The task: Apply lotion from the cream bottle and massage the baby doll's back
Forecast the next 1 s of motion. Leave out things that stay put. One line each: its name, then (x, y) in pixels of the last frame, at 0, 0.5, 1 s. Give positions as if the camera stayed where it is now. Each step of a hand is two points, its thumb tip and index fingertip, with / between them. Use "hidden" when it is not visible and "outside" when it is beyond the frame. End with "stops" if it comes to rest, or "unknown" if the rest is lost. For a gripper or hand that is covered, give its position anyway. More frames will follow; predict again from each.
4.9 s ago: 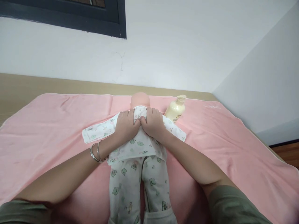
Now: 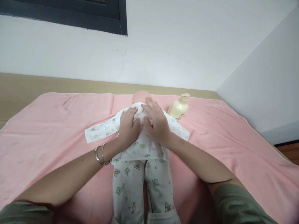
right hand: (146, 116)/(140, 106) (142, 121)/(136, 113) (140, 121)/(136, 112)

